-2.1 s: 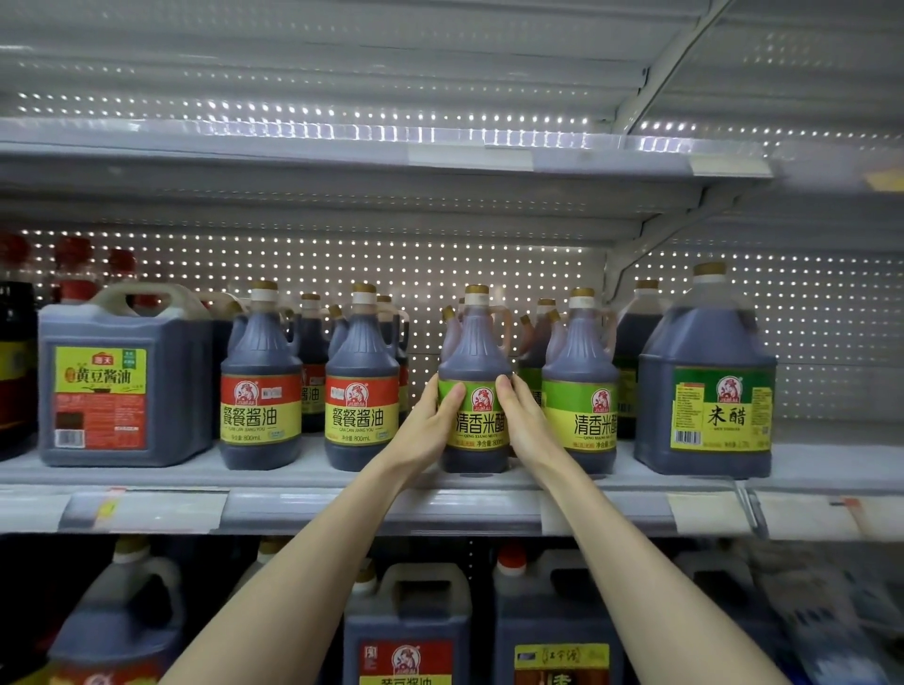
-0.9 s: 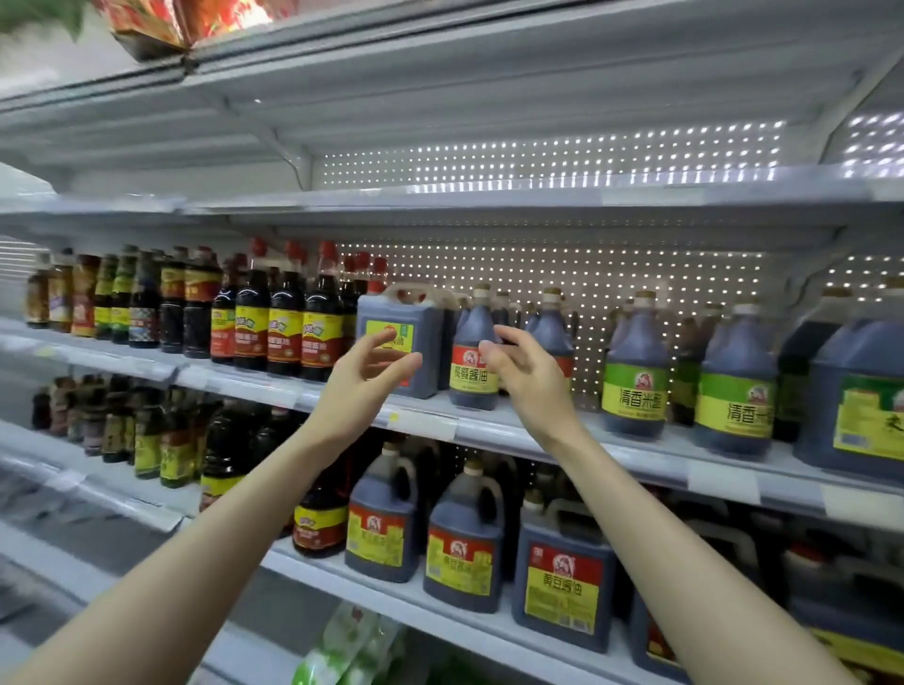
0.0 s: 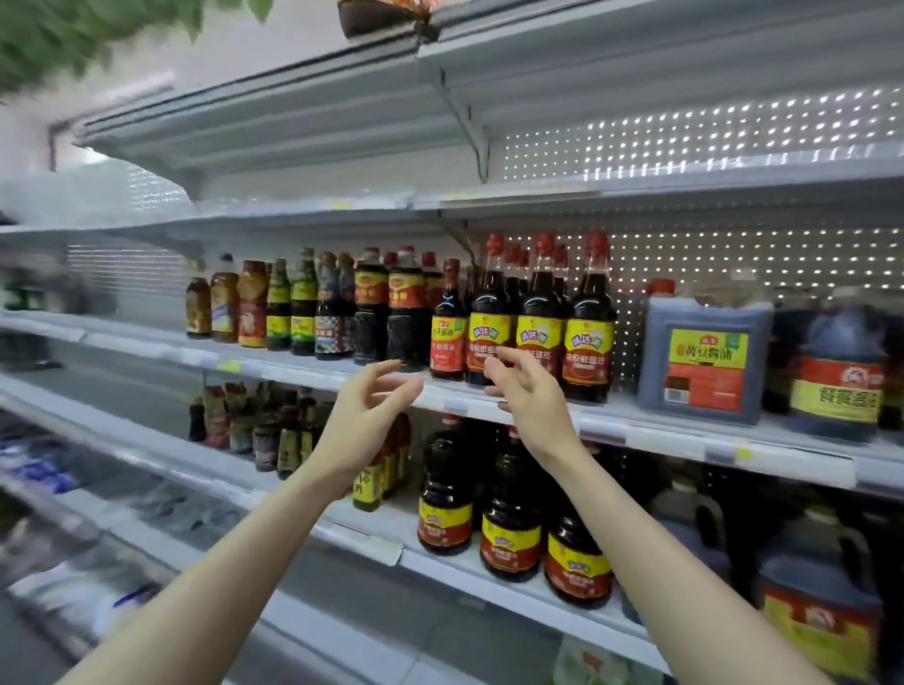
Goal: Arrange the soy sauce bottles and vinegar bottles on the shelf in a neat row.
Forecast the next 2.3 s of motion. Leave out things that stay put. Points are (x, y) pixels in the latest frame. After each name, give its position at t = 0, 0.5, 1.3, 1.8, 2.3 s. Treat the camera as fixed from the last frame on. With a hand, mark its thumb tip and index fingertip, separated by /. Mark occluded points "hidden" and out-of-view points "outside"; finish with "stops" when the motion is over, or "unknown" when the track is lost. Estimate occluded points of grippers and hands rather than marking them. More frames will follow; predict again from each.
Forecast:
left hand: (422, 376)/(408, 355) (400, 360)/(393, 353) (414, 324)/(423, 321) (418, 322)/(435, 320) (419, 322)/(432, 322)
right hand: (485, 356)/(489, 345) (441, 343)/(448, 339) (427, 323)/(442, 318) (437, 320)/(447, 320) (440, 321)/(446, 325)

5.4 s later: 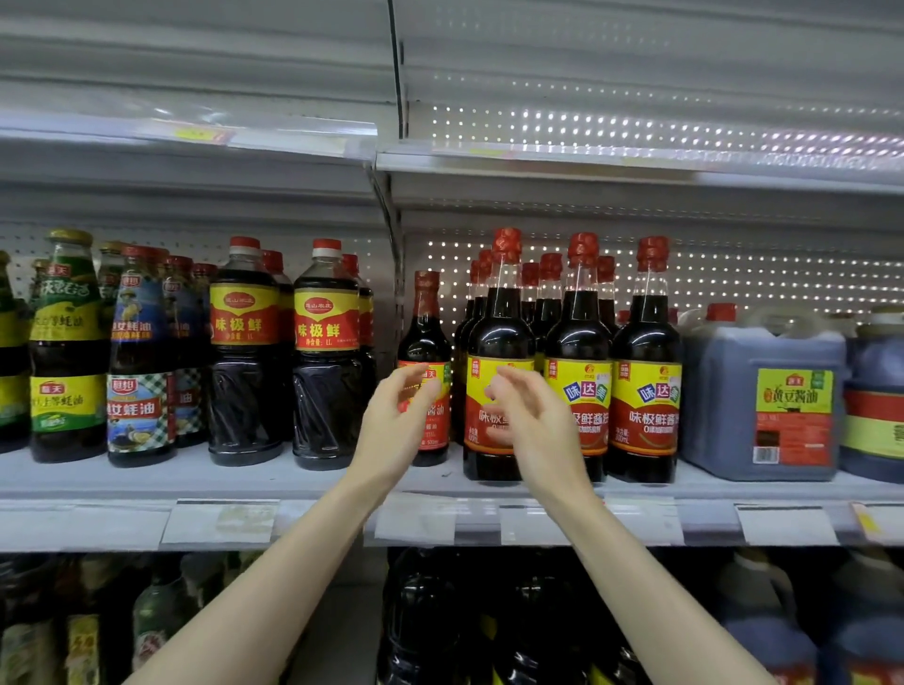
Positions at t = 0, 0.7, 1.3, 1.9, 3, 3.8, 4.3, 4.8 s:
left hand: (435, 377)/(433, 364) (488, 410)/(474, 375) (491, 403)/(469, 387) stops
right hand: (492, 374)/(487, 363) (518, 425)/(535, 381) (503, 426)/(529, 386) (505, 426)/(532, 392) (518, 414)/(527, 391) (510, 422)/(523, 393) stops

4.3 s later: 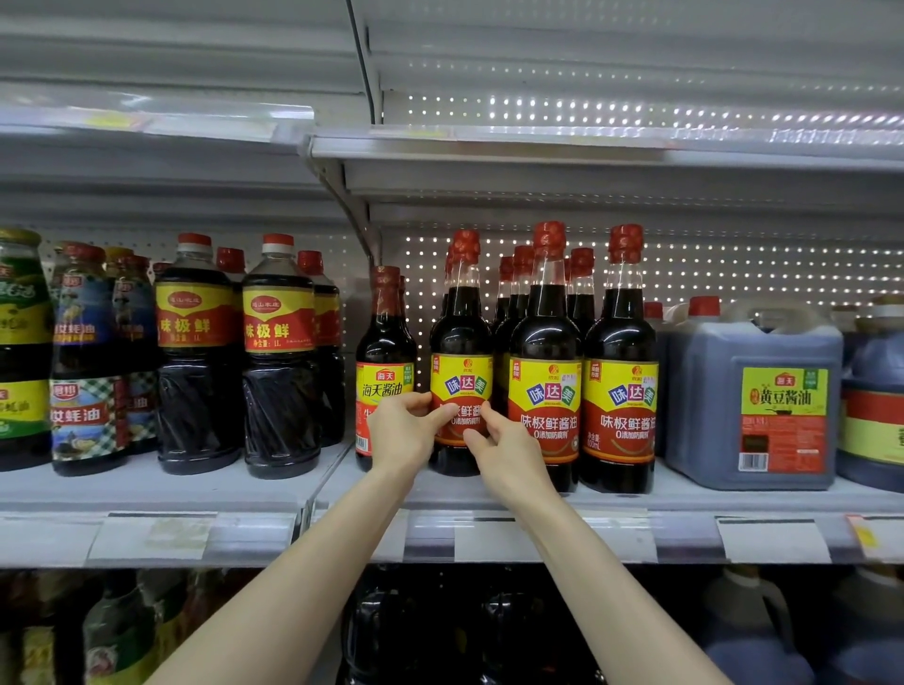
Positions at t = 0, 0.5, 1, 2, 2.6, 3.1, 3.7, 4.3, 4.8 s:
left hand: (454, 398)/(428, 388) (454, 400)/(428, 389) (452, 397)/(427, 384) (536, 434)/(504, 404) (540, 430)/(506, 403) (539, 429)/(504, 404) (535, 402)/(521, 383) (535, 385)/(556, 392) (535, 385)/(554, 394)
right hand: (465, 422)/(485, 392) (464, 424)/(486, 394) (463, 419)/(483, 389) (565, 418)/(576, 394) (564, 429)/(573, 396) (561, 421)/(567, 393) (581, 401)/(560, 407) (577, 394)/(548, 402) (577, 394)/(549, 402)

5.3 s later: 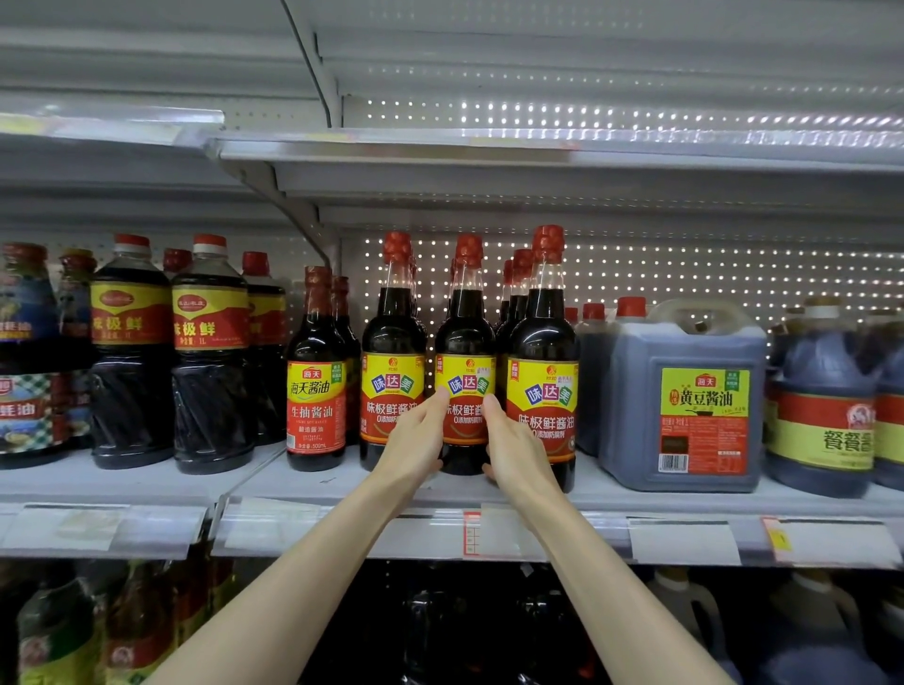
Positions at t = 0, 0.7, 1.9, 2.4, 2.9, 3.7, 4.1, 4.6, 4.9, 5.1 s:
left hand: (447, 382)/(463, 393) (464, 390)/(463, 384) (538, 438)/(512, 414) (531, 433)/(499, 412) (532, 429)/(501, 413) stops
right hand: (489, 391)/(469, 402) (531, 392)/(517, 402) (553, 402)/(564, 390) (553, 401)/(568, 393) (555, 401)/(568, 391) stops

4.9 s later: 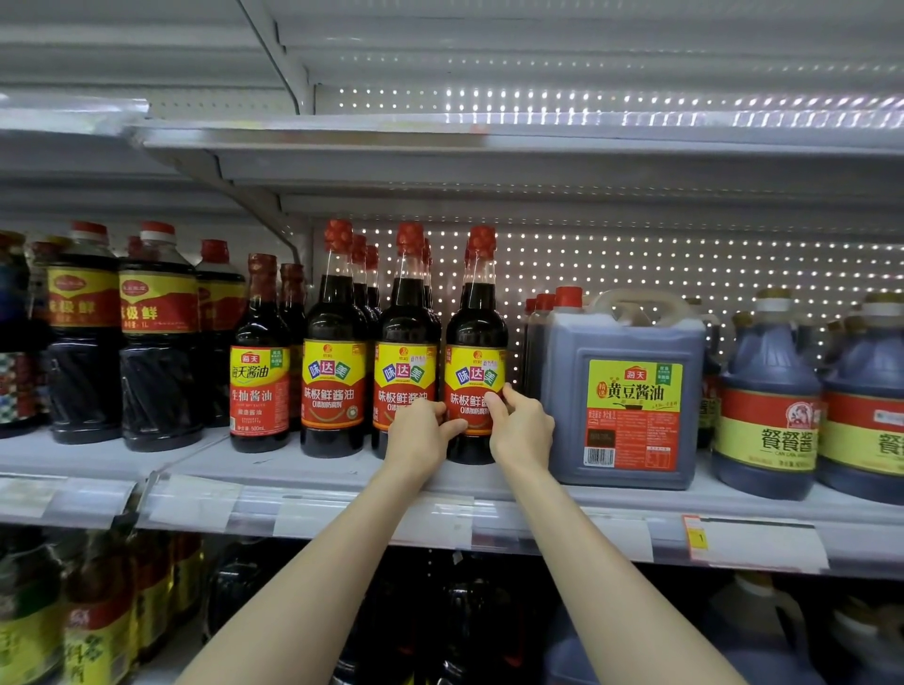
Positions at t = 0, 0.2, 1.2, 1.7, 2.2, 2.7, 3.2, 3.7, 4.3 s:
large square soy sauce jug: (624, 391) (624, 391) (624, 391) (621, 390) (623, 392) (616, 388) (610, 387) (605, 387) (598, 382)
left hand: (465, 413)/(449, 402) (465, 413)/(449, 402) (454, 399)/(439, 396) (595, 410)/(538, 375) (612, 430)/(564, 372) (604, 424)/(560, 377) (593, 423)/(552, 379) (589, 419)/(545, 376) (585, 416)/(543, 375)
right hand: (492, 387)/(508, 375) (490, 388)/(506, 376) (497, 385)/(512, 372) (656, 391)/(672, 383) (660, 408)/(677, 369) (653, 408)/(666, 368) (648, 407)/(662, 367) (643, 404)/(657, 365) (631, 401)/(650, 370)

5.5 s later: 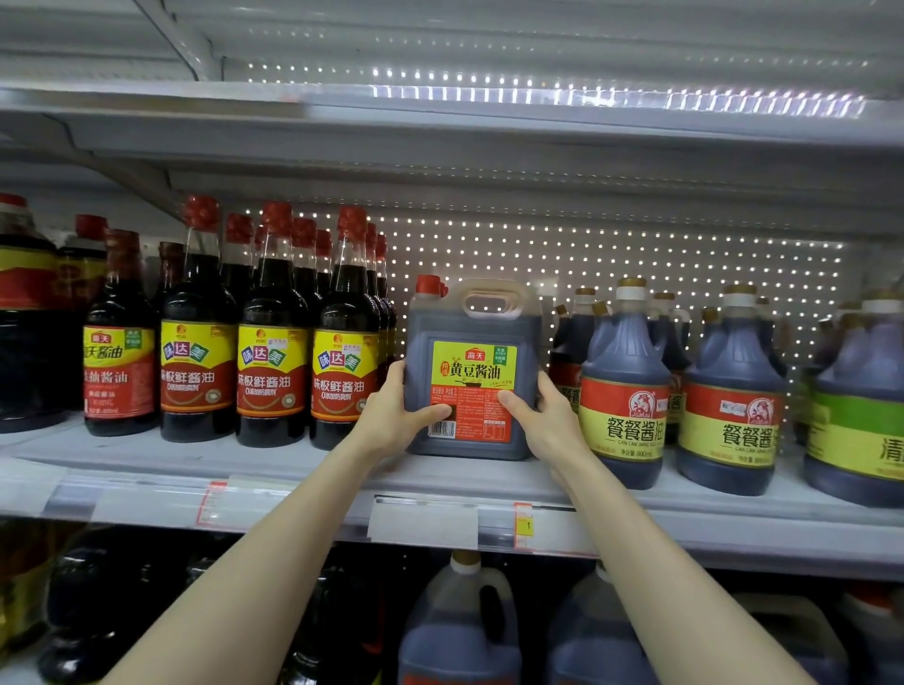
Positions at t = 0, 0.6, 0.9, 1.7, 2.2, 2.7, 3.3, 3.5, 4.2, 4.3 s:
gold-capped soy sauce bottle with red and yellow label: (624, 390) (624, 390) (624, 390) (624, 390) (624, 390) (624, 390) (626, 391) (620, 390) (607, 383) (606, 384)
left hand: (446, 403)/(413, 358) (445, 404)/(413, 361) (445, 403)/(412, 360) (441, 403)/(408, 361) (440, 384)/(405, 363) (618, 445)/(566, 399) (643, 451)/(598, 399) (637, 448)/(592, 398) (621, 436)/(582, 391) (621, 436)/(583, 390)
right hand: (499, 387)/(528, 364) (500, 389)/(531, 364) (501, 388)/(531, 362) (491, 388)/(521, 365) (542, 397)/(552, 387) (680, 410)/(691, 398) (654, 391)/(651, 363) (647, 389)/(643, 362) (627, 384)/(629, 363) (627, 385)/(628, 364)

